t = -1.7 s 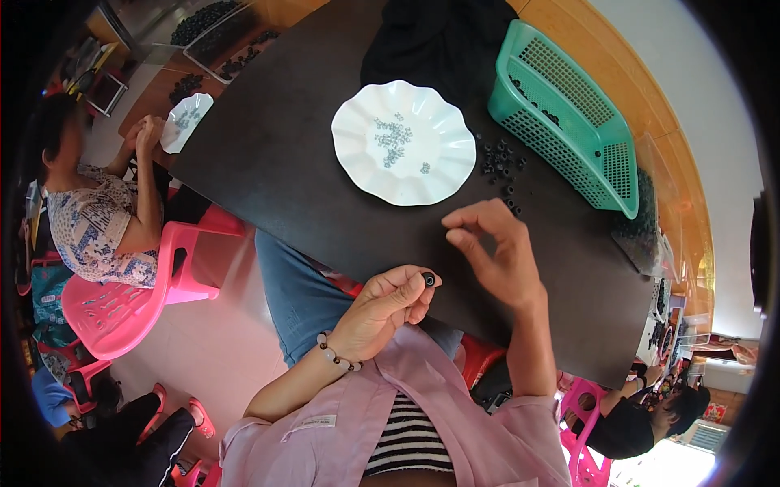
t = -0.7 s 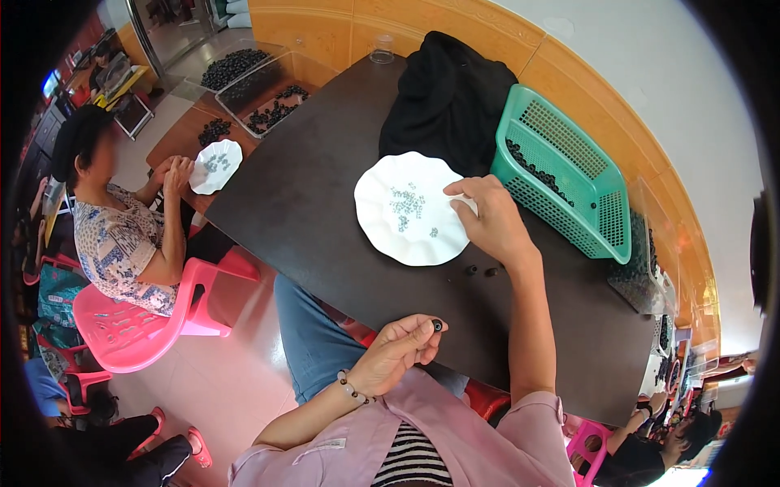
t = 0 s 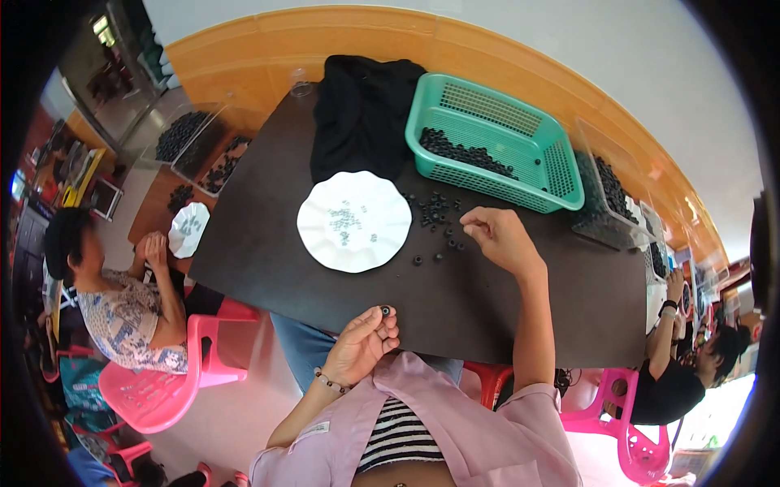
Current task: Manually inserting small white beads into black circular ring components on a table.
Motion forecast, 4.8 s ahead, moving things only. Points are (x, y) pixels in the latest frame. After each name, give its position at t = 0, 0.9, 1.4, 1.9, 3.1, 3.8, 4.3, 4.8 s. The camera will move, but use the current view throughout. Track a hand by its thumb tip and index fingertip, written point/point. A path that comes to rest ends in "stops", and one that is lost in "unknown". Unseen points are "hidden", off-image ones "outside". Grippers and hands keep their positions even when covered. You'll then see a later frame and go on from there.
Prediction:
black ring component: (385, 310) (381, 310) (381, 309) (383, 312) (409, 307) (411, 314) (414, 321) (418, 321)
small black cap: hidden hidden hidden (472, 219) (430, 299) (417, 314) (422, 322) (423, 322)
left hand: (377, 310)/(391, 315) (372, 308)/(388, 313) (372, 310)/(388, 313) (374, 309)/(389, 314) (396, 306)/(416, 312) (404, 314)/(416, 317) (411, 322)/(418, 324) (411, 326)/(419, 330)
right hand: (473, 229)/(469, 221) (464, 224)/(460, 217) (454, 224)/(452, 220) (481, 216)/(471, 214) (433, 301)/(432, 291) (420, 321)/(423, 308) (423, 333)/(398, 310) (428, 328)/(404, 316)

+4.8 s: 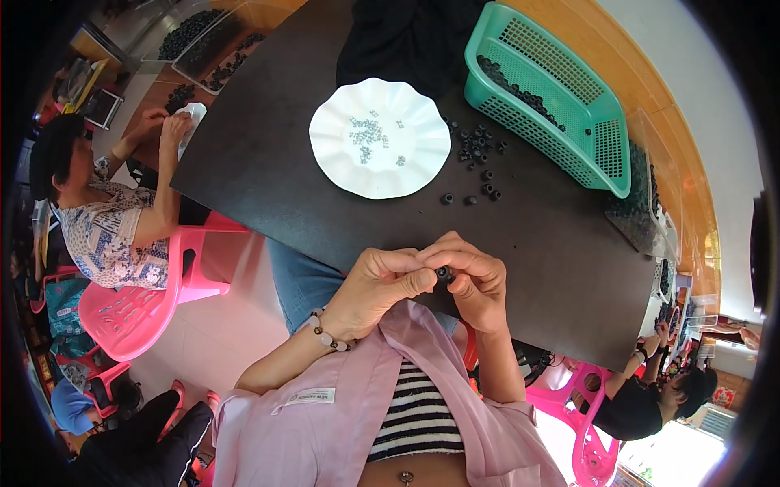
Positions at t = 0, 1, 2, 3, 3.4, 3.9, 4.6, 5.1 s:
black ring component: (442, 274) (442, 279) (440, 279) (581, 191) hidden hidden hidden hidden
black ring component: (447, 197) (447, 197) (447, 197) (447, 197) (447, 197) (447, 197) (448, 198) (438, 231)
left hand: (432, 277)/(439, 283) (429, 280)/(437, 288) (431, 280)/(436, 289) (399, 241)/(417, 239) (402, 243)/(421, 238) (406, 248)/(420, 241) (408, 248)/(424, 243) (409, 238)/(429, 245)
right hand: (455, 286)/(426, 263) (455, 290)/(424, 265) (447, 290)/(427, 267) (581, 199)/(585, 186) (660, 196)/(667, 192) (516, 172)/(517, 161) (455, 207)/(458, 189) (444, 239)/(446, 221)

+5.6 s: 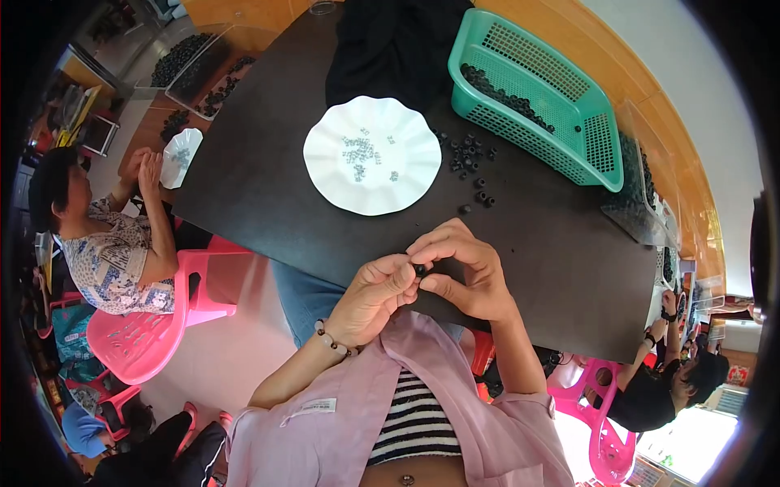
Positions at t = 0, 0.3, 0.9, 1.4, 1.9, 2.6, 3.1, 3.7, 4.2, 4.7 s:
black ring component: (419, 269) (414, 266) (387, 256) (384, 254) (400, 263) (405, 268) (427, 282) (417, 268) stops
small white bead: hidden hidden hidden hidden hidden (406, 268) (426, 282) (416, 268) stops
left hand: (403, 266)/(421, 269) (400, 270)/(419, 264) (376, 258)/(392, 258) (374, 257)/(391, 256) (389, 260)/(403, 265) (394, 268)/(410, 270) (412, 278)/(434, 278) (407, 264)/(417, 276) (406, 266)/(425, 272) (405, 267)/(424, 271)
right hand: (421, 283)/(421, 263) (417, 280)/(416, 260) (408, 140)/(403, 132) (400, 152)/(392, 143) (413, 268)/(406, 254) (414, 278)/(406, 254) (431, 295)/(431, 271) (505, 205)/(503, 193) (505, 199)/(501, 187) (468, 181)/(465, 172)

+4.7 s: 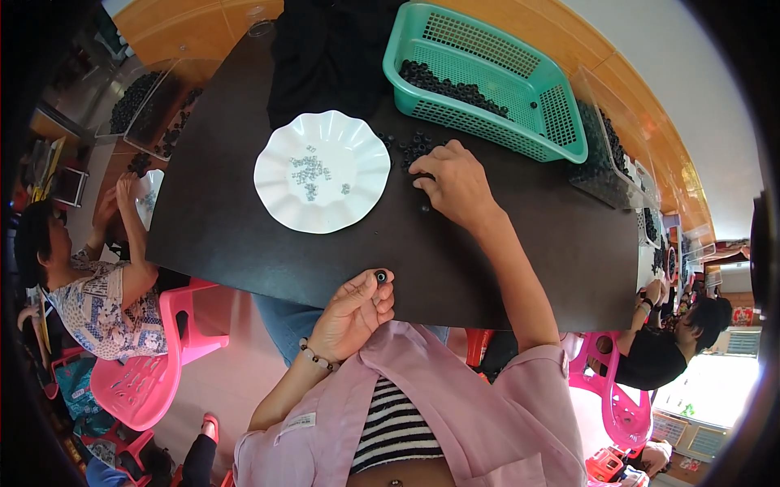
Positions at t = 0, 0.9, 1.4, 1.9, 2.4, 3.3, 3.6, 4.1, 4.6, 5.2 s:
black ring component: (381, 276) (419, 280) (418, 286) (415, 287) (427, 291) (475, 275) (479, 256) (486, 248) stops
small white bead: (381, 276) (419, 281) hidden hidden hidden hidden hidden hidden hidden hidden
small black cap: hidden (439, 274) (427, 287) (422, 289) (434, 294) hidden hidden hidden hidden hidden
left hand: (369, 277)/(389, 277) (404, 277)/(426, 283) (403, 284)/(423, 287) (406, 287)/(419, 284) (422, 291)/(430, 292) (459, 265)/(452, 284) (460, 238)/(463, 242) (468, 231)/(473, 235) (468, 229)/(469, 236) (463, 236)/(466, 242)
right hand: (424, 179)/(419, 170) (442, 279)/(439, 264) (429, 299)/(434, 282) (425, 298)/(430, 284) (433, 306)/(423, 272) (490, 294)/(478, 266) (494, 282)/(492, 261) (500, 273)/(500, 255) (500, 271)/(500, 254) (495, 269)/(494, 257)

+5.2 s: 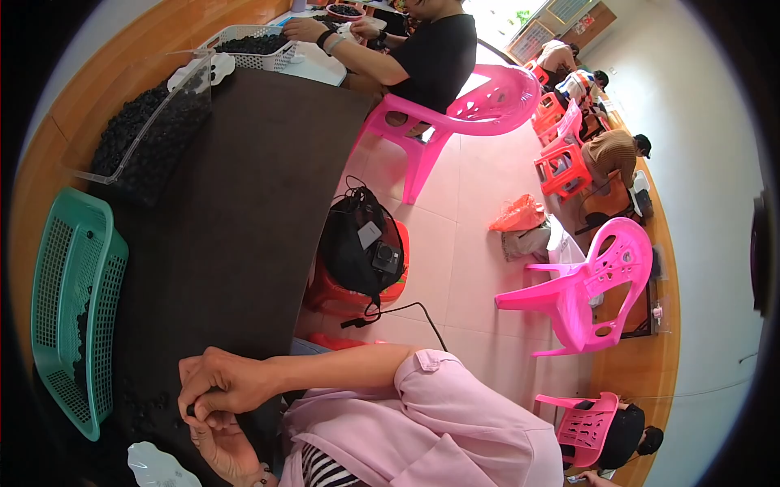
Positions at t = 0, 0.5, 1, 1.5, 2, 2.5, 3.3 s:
black ring component: (191, 409) (185, 413) (192, 418) (193, 427) (215, 444) hidden hidden
left hand: (187, 418)/(196, 403) (178, 423)/(186, 400) (189, 427)/(198, 413) (189, 432)/(188, 413) (213, 451)/(216, 436) (220, 447)/(211, 426) (220, 450)/(214, 436)
right hand: (203, 421)/(193, 419) (197, 429)/(186, 422) (203, 428)/(194, 427) (205, 440)/(176, 423) (226, 456)/(204, 453) (98, 194)/(93, 181) (129, 366)/(124, 363)

